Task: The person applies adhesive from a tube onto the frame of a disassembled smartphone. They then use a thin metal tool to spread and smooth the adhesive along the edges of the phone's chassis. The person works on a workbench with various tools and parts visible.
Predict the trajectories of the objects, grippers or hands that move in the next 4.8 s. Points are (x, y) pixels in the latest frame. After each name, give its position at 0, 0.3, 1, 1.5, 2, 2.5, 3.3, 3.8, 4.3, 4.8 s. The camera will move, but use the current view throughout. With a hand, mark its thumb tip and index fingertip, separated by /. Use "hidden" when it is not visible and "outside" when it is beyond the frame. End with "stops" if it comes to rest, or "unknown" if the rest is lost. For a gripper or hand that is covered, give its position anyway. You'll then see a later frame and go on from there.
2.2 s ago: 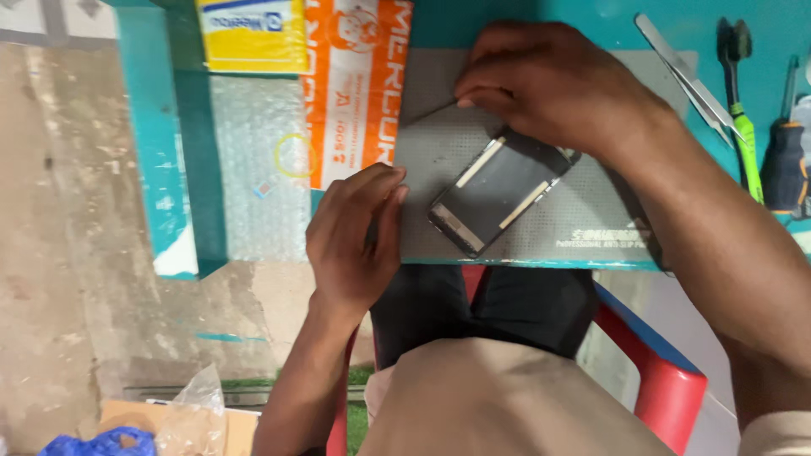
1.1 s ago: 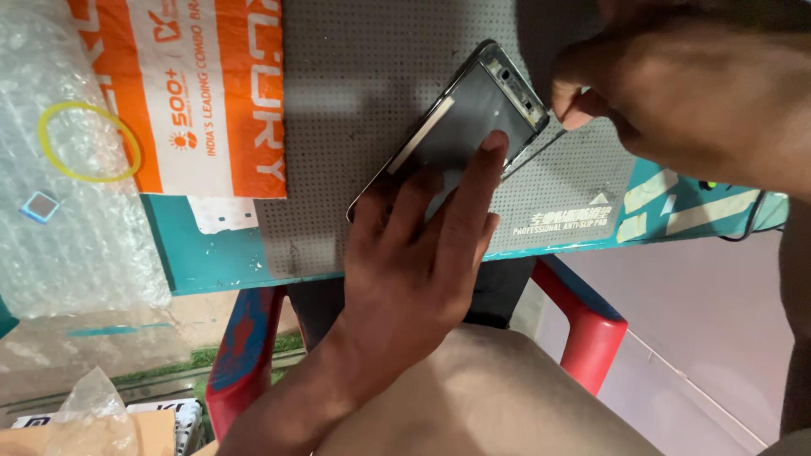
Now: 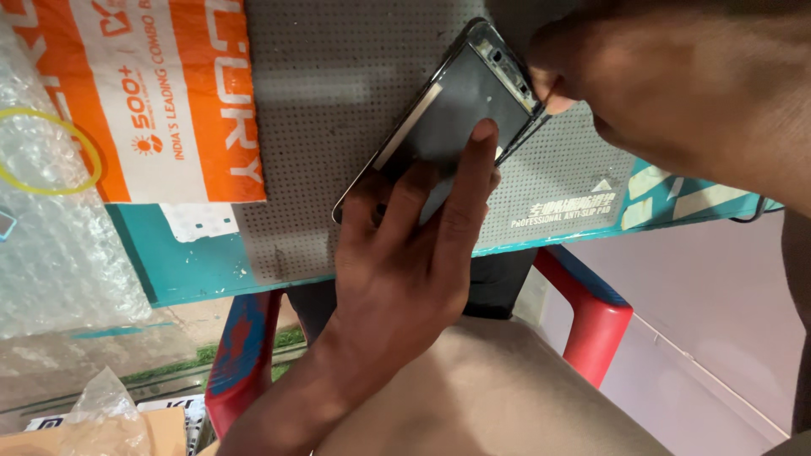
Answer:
disassembled smartphone frame: (438, 137) (443, 135) (453, 135) (462, 138) (450, 139) (451, 138) (449, 137) (451, 136) (446, 136) (445, 136)
left hand: (486, 182)/(479, 132) (496, 182)/(482, 127) (497, 181)/(484, 125) (502, 190)/(488, 130) (502, 187)/(489, 131) (501, 184)/(490, 129) (490, 191)/(483, 132) (496, 189)/(489, 131) (497, 188)/(498, 134) (492, 185)/(488, 126)
right hand: (596, 99)/(566, 97) (583, 92)/(555, 92) (582, 91)/(570, 51) (545, 143)/(573, 113) (549, 134)/(554, 108) (555, 132)/(541, 125) (530, 151)/(523, 143) (568, 128)/(553, 115) (569, 132)/(548, 117) (553, 146)/(519, 142)

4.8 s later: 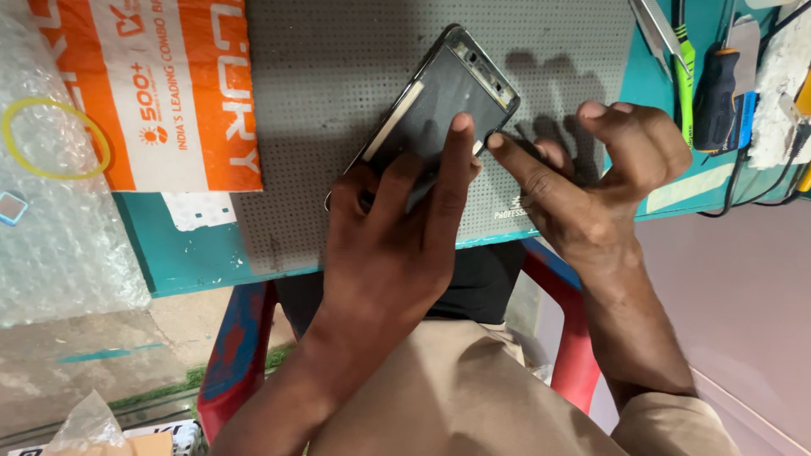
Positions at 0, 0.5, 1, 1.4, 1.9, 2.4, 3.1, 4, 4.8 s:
disassembled smartphone frame: (423, 130) (431, 134) (449, 155) (450, 159) (454, 156) (458, 170) (465, 210) (419, 197) (425, 227)
left hand: (470, 179)/(460, 121) (468, 185)/(469, 128) (482, 212)/(492, 150) (482, 217)/(493, 158) (483, 214)/(496, 158) (488, 222)/(513, 168) (345, 249)/(309, 217) (412, 274)/(315, 218) (399, 272)/(328, 283)
right hand: (524, 146)/(494, 144) (514, 150)/(487, 156) (544, 144)/(516, 138) (565, 129)/(537, 124) (565, 126)/(538, 117) (565, 136)/(540, 121) (536, 152)/(491, 157) (591, 168)/(559, 164) (648, 153)/(718, 123)

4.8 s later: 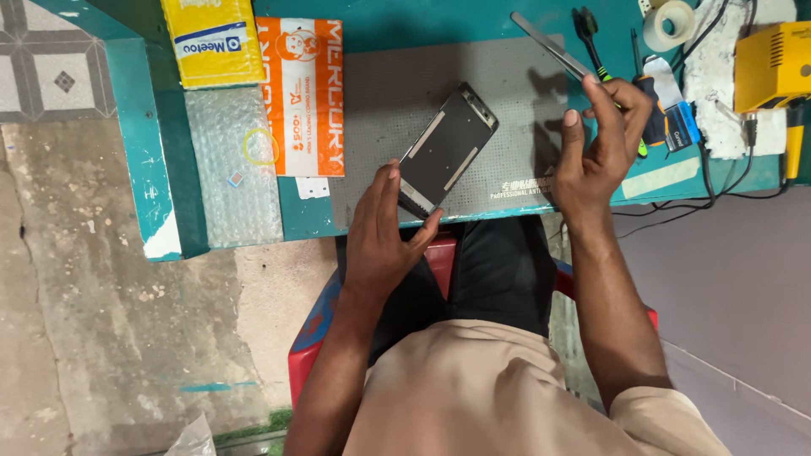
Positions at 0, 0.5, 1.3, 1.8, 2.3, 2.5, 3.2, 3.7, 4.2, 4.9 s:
disassembled smartphone frame: (441, 151) (447, 146) (448, 130) (448, 130) (448, 130) (448, 130) (448, 130) (448, 130) (448, 130) (449, 142)
left hand: (438, 208)/(392, 171) (443, 208)/(392, 166) (441, 199)/(385, 150) (448, 195)/(382, 145) (449, 192)/(385, 144) (449, 193)/(385, 143) (442, 196)/(388, 143) (441, 200)/(379, 139) (440, 202)/(379, 144) (439, 210)/(377, 151)
right hand: (568, 109)/(586, 78) (553, 101)/(568, 69) (550, 91)/(562, 64) (550, 85)/(564, 56) (548, 82)/(560, 55) (547, 79)/(557, 52) (539, 85)/(541, 60) (544, 89)/(551, 65) (526, 108)/(528, 92) (525, 126)/(513, 105)

